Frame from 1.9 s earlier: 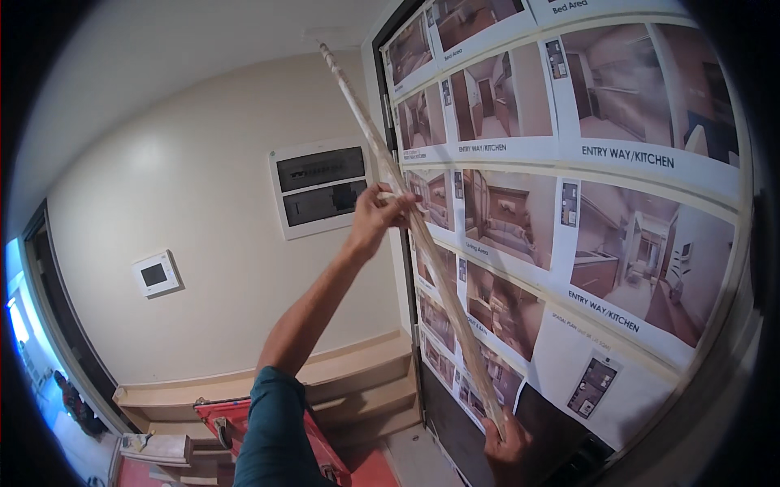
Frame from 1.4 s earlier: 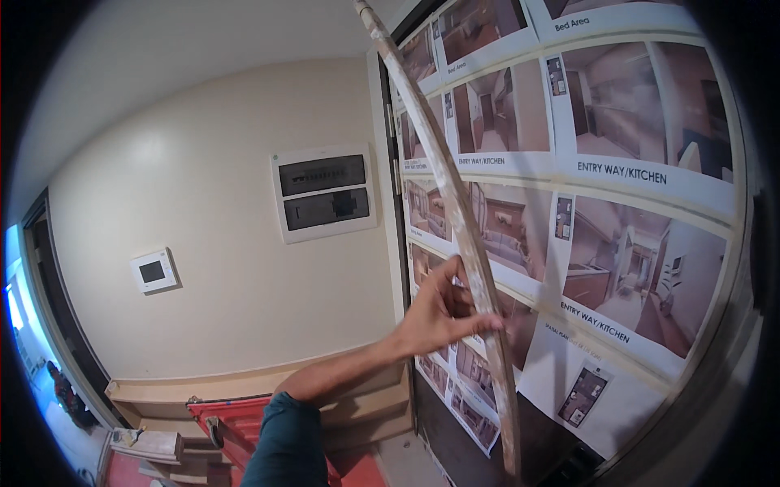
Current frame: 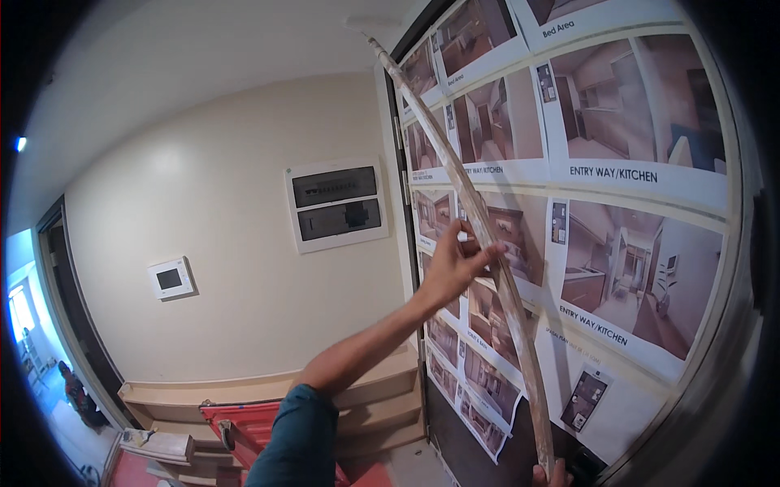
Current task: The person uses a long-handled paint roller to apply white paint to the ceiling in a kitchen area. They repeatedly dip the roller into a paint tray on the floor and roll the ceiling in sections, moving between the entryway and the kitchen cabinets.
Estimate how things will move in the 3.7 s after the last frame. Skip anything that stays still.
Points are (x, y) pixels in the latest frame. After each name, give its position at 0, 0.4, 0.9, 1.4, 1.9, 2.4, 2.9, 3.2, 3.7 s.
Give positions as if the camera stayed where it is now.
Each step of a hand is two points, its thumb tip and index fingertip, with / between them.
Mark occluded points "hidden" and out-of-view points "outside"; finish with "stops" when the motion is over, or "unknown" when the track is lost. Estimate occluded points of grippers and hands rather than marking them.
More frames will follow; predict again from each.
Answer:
long-handled paint roller: (483, 225) (479, 190) (475, 175) (482, 184) (477, 182) (543, 209) (637, 236) (646, 249) (614, 246)
left hand: (497, 245)/(481, 236) (454, 154)/(451, 158) (447, 137)/(449, 143) (455, 143)/(454, 151) (449, 141)/(449, 151) (548, 195)/(522, 191) (665, 343)/(653, 294) (661, 365)/(656, 317) (640, 345)/(620, 313)
right hand: (532, 474)/(541, 466) (572, 390)/(589, 356) (584, 346)/(592, 311) (587, 369)/(599, 337) (589, 373)/(601, 342) (616, 471)/(629, 461) outside outside outside

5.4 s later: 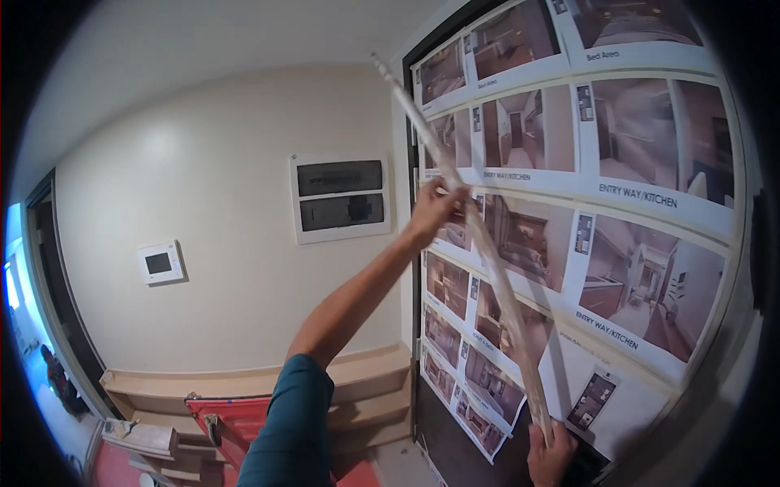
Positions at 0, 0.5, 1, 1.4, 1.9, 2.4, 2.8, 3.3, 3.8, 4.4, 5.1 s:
long-handled paint roller: (475, 222) (451, 200) (406, 214) (443, 237) (498, 240) (482, 250) (333, 308) (180, 446) (218, 486) outside outside
left hand: (452, 182)/(449, 184) (437, 164)/(432, 168) (397, 187)/(396, 189) (459, 257)/(453, 241) (529, 361)/(525, 309) (505, 414)/(510, 377) (351, 401)/(345, 413) (190, 432)/(196, 443) (236, 478)/(239, 486) outside outside
right hand: (528, 418)/(539, 417) (526, 378)/(538, 376) (478, 419)/(488, 418) (492, 480)/(499, 472) outside outside outside (341, 482)/(351, 478) (319, 466)/(312, 460) outside outside

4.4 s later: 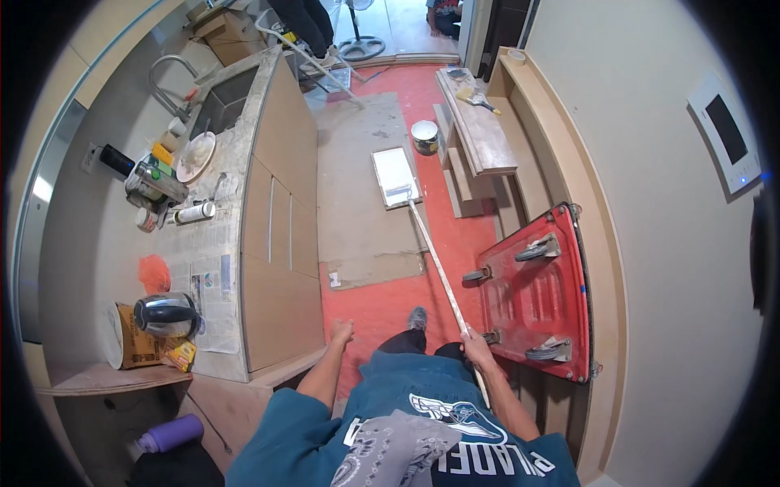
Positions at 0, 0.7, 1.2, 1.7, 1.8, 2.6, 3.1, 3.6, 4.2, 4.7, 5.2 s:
long-handled paint roller: (441, 274) (432, 256) (437, 245) (431, 234) (433, 243) (426, 216) (434, 233) (427, 212) (439, 246) (437, 248) (439, 253)
left hand: (352, 319)/(343, 318) (342, 344)/(341, 345) (343, 331)/(338, 332) (351, 324)/(343, 324) (350, 321)/(343, 323) (340, 345)/(338, 348) (348, 333)/(345, 335) (343, 338)/(343, 340) (354, 315)/(348, 317) (350, 334)/(347, 337) (352, 327)/(346, 330)
right hand: (463, 334)/(465, 322) (443, 307)/(450, 291) (451, 298)/(456, 280) (445, 292)/(450, 275) (449, 301)/(455, 279) (439, 258)/(444, 241) (455, 294)/(461, 271) (440, 255)/(444, 242) (460, 310)/(467, 290) (457, 303)/(463, 280) (463, 312)/(468, 288)

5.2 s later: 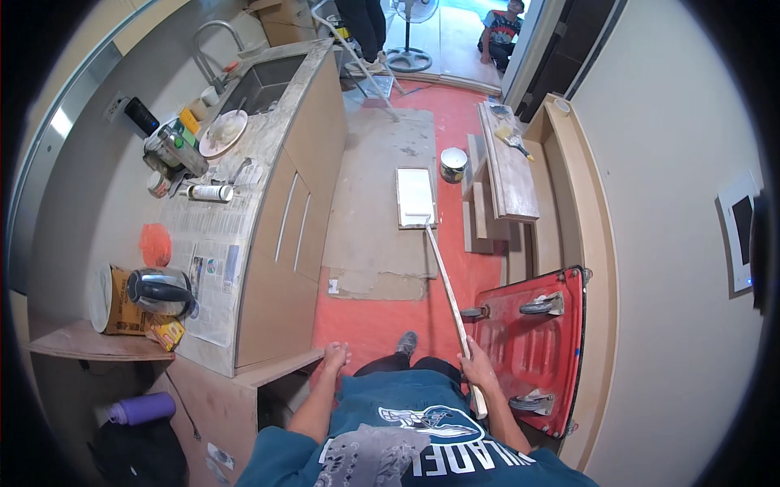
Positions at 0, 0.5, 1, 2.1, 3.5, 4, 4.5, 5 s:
long-handled paint roller: (447, 289) (447, 283) (450, 296) (447, 301) (448, 283) (447, 288) (454, 299) (490, 278)
left hand: (345, 343)/(338, 343) (347, 344)/(341, 345) (351, 345)/(345, 345) (350, 340)/(343, 340) (345, 346)/(338, 346) (350, 350)/(343, 350) (353, 362)/(353, 367) (447, 350)/(445, 343)
right hand: (459, 351)/(468, 328) (458, 344)/(468, 322) (464, 363)/(474, 343) (472, 380)/(476, 356) (458, 343)/(466, 324) (460, 346)/(469, 325) (471, 362)/(472, 359) (498, 421)/(503, 399)

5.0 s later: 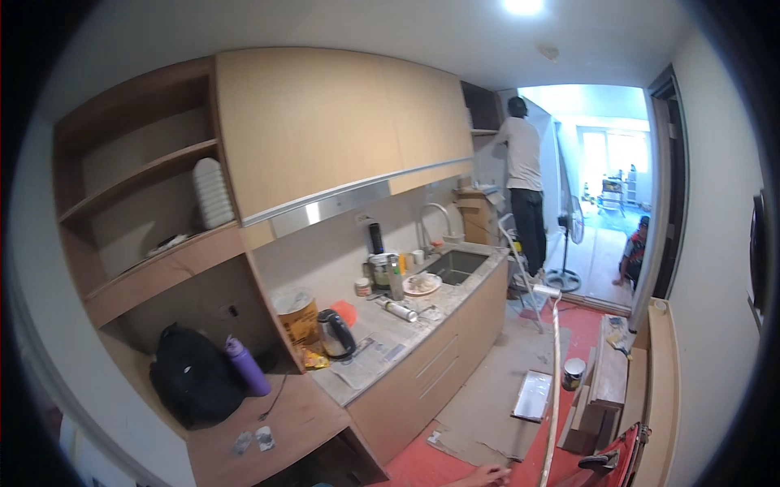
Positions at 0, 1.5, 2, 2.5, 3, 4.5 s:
long-handled paint roller: (556, 396) (405, 284) (428, 291) (380, 277) (350, 271) (474, 239)
left hand: (508, 470)/(508, 471) (490, 394)/(450, 341) (495, 356)/(454, 305) (371, 248)/(364, 236) (332, 227)/(331, 217) (583, 418)/(551, 388)
right hand: outside outside outside (499, 460)/(489, 461) (469, 451)/(453, 423) outside

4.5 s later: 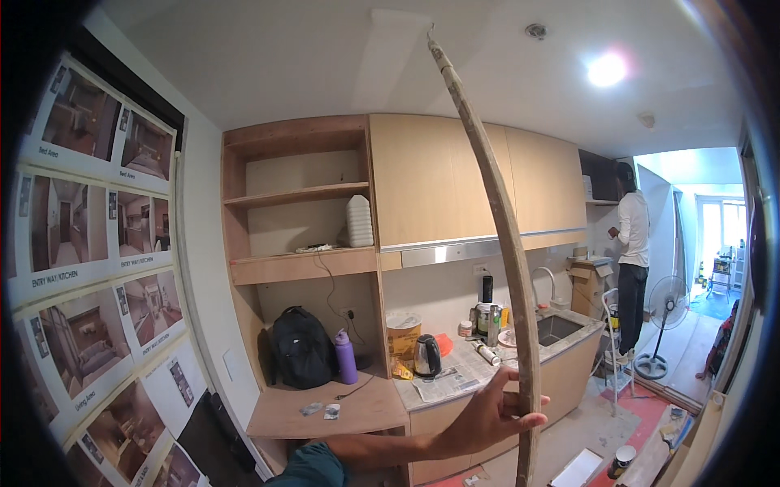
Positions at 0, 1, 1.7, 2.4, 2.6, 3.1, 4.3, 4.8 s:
long-handled paint roller: (519, 286) (505, 302) (424, 307) (416, 299) (405, 287) (444, 307) (516, 311) (453, 322)
left hand: (538, 415)/(526, 386) (519, 414)/(507, 382) (426, 279)/(425, 271) (417, 270)/(418, 266) (406, 251)/(408, 253) (445, 314)/(442, 311) (518, 469)/(517, 436) (466, 374)/(461, 361)
right hand: outside outside (441, 457)/(448, 439) (433, 441)/(444, 413) (424, 419)/(435, 394) outside outside outside

